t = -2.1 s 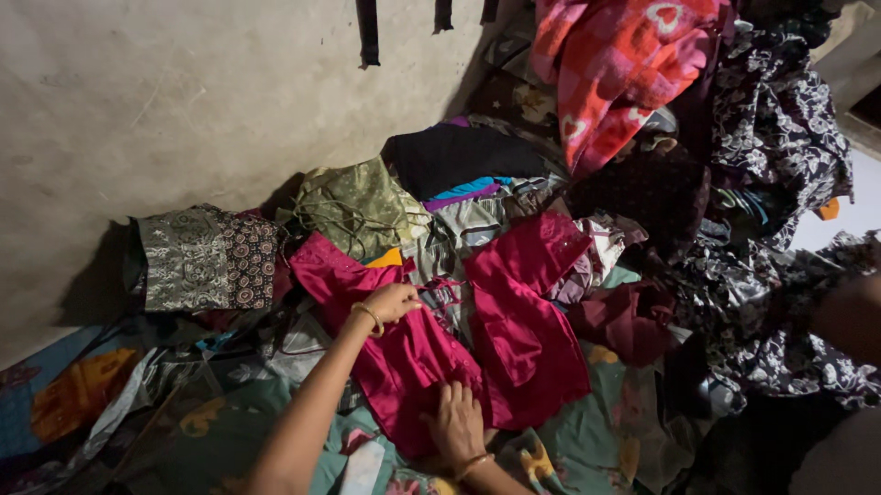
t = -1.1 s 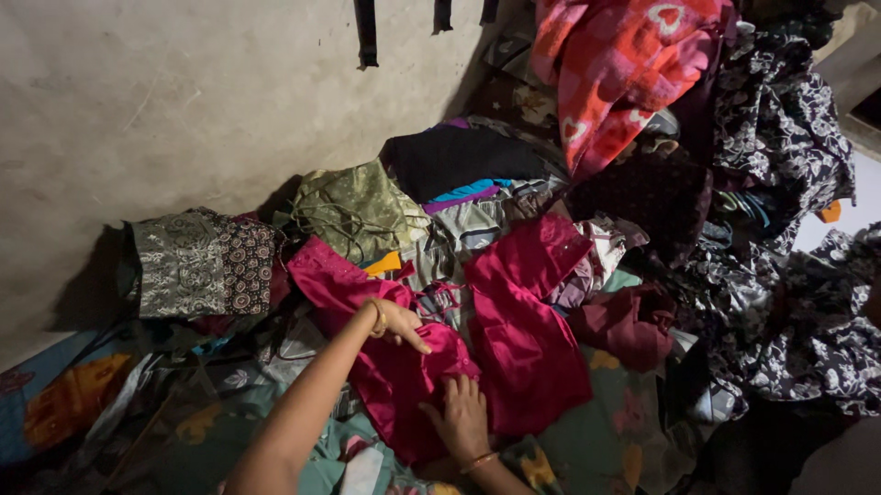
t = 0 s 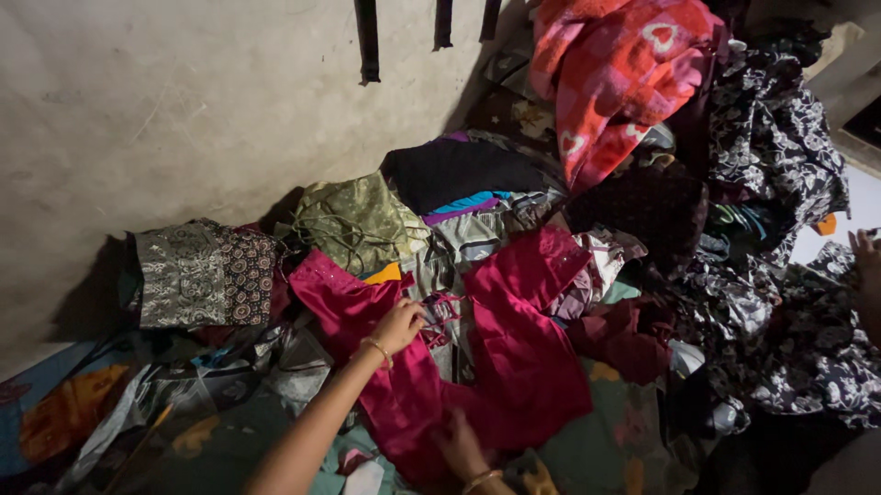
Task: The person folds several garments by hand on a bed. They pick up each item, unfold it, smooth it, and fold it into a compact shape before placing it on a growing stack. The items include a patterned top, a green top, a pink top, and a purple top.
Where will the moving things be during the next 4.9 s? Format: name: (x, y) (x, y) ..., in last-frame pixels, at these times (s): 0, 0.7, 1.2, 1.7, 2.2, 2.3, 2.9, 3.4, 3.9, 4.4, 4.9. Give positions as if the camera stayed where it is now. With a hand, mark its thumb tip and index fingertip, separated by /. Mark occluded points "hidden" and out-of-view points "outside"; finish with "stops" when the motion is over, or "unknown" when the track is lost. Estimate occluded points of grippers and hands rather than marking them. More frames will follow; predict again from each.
magenta satin blouse: (461, 403) (486, 363) (492, 361) (500, 372) (477, 370) (483, 375) (464, 392) (479, 382) (454, 355) (458, 352) (461, 347)
left hand: (421, 321)/(420, 312) (471, 314)/(457, 327) (503, 305)/(500, 309) (512, 287)/(512, 287) (467, 316)/(451, 297) (453, 326)/(443, 308) (401, 446)/(426, 434) (440, 416)/(451, 401) (453, 363)/(465, 348) (427, 345)/(436, 328) (423, 341)/(428, 321)
right hand: (428, 427)/(445, 398) (501, 396)/(519, 376) (496, 377)/(525, 362) (581, 359)/(581, 337) (532, 385)/(536, 378) (548, 369)/(553, 363) (540, 395)/(564, 389) (575, 345)/(593, 334) (479, 353)/(472, 331) (509, 354)/(499, 315) (529, 326)/(533, 310)

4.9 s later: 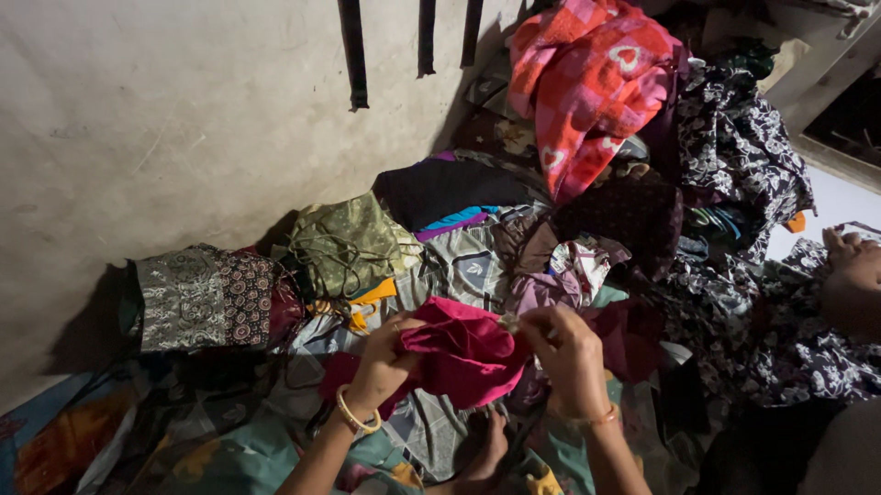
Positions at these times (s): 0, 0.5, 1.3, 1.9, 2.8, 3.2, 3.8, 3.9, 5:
magenta satin blouse: (461, 353) (455, 355) (450, 363) (450, 369) (444, 376) (446, 391) (458, 298) (456, 273) (457, 269)
left hand: (424, 350)/(429, 331) (423, 350)/(427, 333) (432, 360)/(436, 348) (445, 376)/(449, 360) (462, 362)/(456, 347) (462, 343)/(443, 309) (419, 347)/(420, 319) (408, 350)/(407, 313) (299, 296)/(289, 282)
right hand: (523, 329)/(526, 314) (499, 360)/(486, 340) (481, 373)/(493, 363) (484, 354)/(477, 348) (488, 344)/(475, 334) (451, 366)/(456, 324) (466, 207)/(468, 191) (474, 183)/(474, 163) (549, 205)/(555, 193)

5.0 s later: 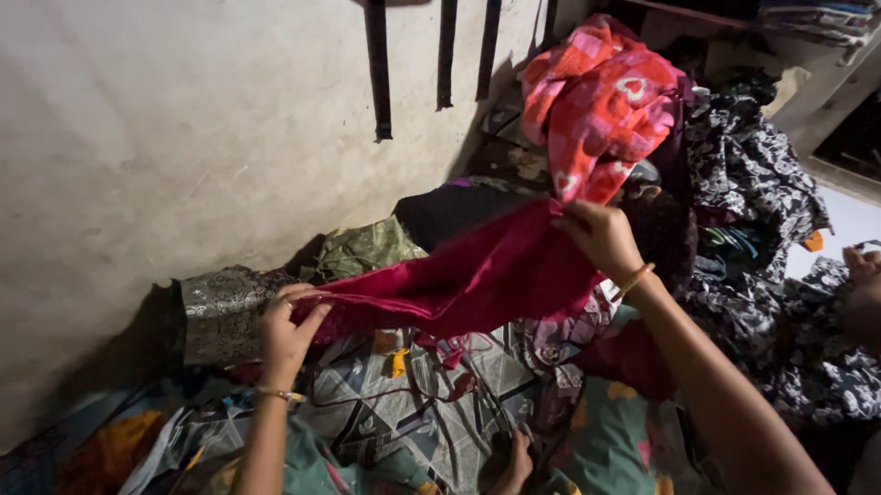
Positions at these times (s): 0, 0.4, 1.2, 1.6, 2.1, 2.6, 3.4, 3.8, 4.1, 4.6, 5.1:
magenta satin blouse: (475, 282) (502, 359) (459, 366) (459, 360) (482, 350) (488, 337) (488, 338) (494, 371) (488, 357) (486, 364) (478, 364)
left hand: (329, 309)/(320, 296) (358, 396)/(359, 381) (373, 389)/(349, 369) (369, 388)/(352, 370) (428, 335)/(413, 314) (491, 362)/(490, 349) (462, 389)/(483, 364) (485, 412)/(452, 425) (476, 323)/(465, 339) (465, 333)/(442, 329) (470, 341)/(441, 339)
right hand: (558, 221)/(564, 211) (550, 247)/(550, 232) (472, 378)/(473, 349) (443, 430)/(450, 372) (429, 430)/(446, 391) (471, 389)/(461, 394) (539, 331)/(530, 338) (564, 326)/(554, 326) (553, 332)/(546, 332) (545, 332)/(537, 336) (503, 347)/(511, 339)

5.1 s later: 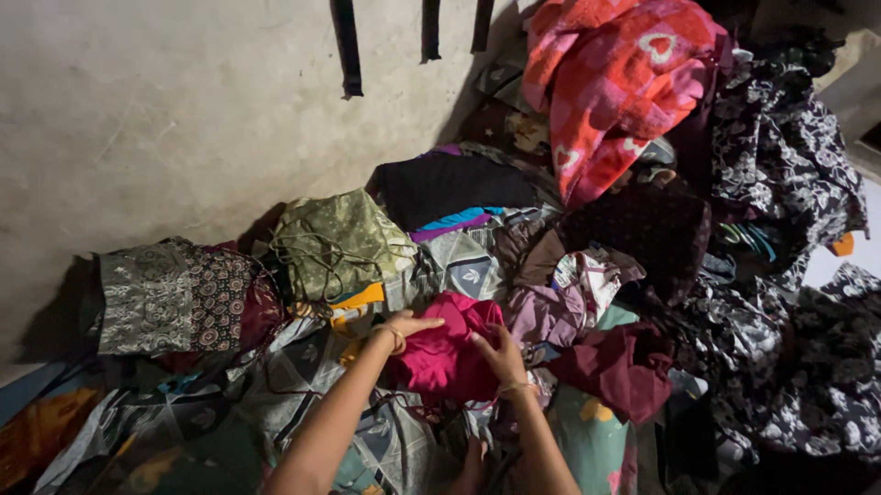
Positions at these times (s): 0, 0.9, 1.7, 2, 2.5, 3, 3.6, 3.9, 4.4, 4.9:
magenta satin blouse: (449, 349) (450, 351) (452, 352) (458, 355) (459, 351) (456, 344) (455, 346) (453, 345) (459, 338) (392, 314)
left hand: (442, 324)/(415, 316) (437, 329)/(426, 324) (447, 314)/(433, 289) (463, 317)/(458, 304) (444, 312)/(433, 284) (484, 351)/(478, 326) (441, 326)/(410, 310) (435, 326)/(413, 329) (444, 320)/(445, 317) (366, 297)/(374, 298)
right hand: (476, 337)/(487, 327) (499, 316)/(497, 318) (481, 306)/(485, 311) (494, 307)/(489, 312) (503, 310)/(506, 306) (516, 309)/(524, 306) (518, 308)/(518, 306) (516, 309)/(513, 308) (517, 307)/(512, 308) (488, 325)/(478, 341)

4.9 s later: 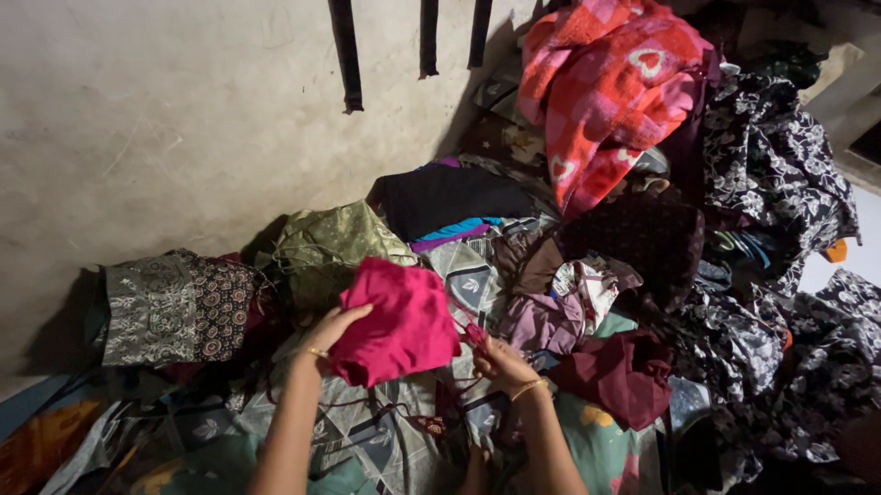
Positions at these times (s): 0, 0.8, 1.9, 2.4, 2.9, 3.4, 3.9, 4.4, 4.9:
magenta satin blouse: (395, 323) (405, 370) (421, 369) (451, 361) (450, 337) (402, 158) (326, 245) (320, 239) (315, 247)
left hand: (370, 307)/(378, 307) (373, 364)/(376, 355) (392, 351)/(390, 344) (408, 360)/(443, 355) (368, 353)/(350, 329) stops
right hand: (489, 334)/(480, 350) (537, 320)/(535, 332) (385, 378)/(415, 355) (445, 361)/(441, 359) (473, 320)/(453, 323) (362, 230)/(375, 192) (316, 285)/(303, 256) (311, 298)/(306, 262) (423, 329)/(414, 303)

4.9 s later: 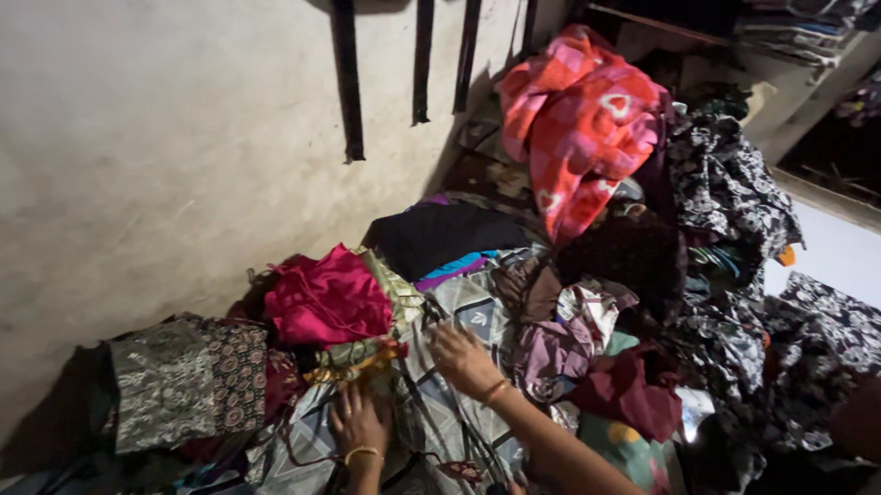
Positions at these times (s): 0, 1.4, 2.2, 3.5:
mauve top with white floral panel: (567, 341) (450, 421) (455, 384) (449, 344)
left hand: (383, 398)/(364, 374) (387, 408)/(368, 387) (337, 365)/(332, 362) (430, 374)/(424, 372)
right hand: (440, 366)/(429, 341) (454, 394)/(447, 390) (553, 337)/(544, 323) (485, 294)/(469, 264)

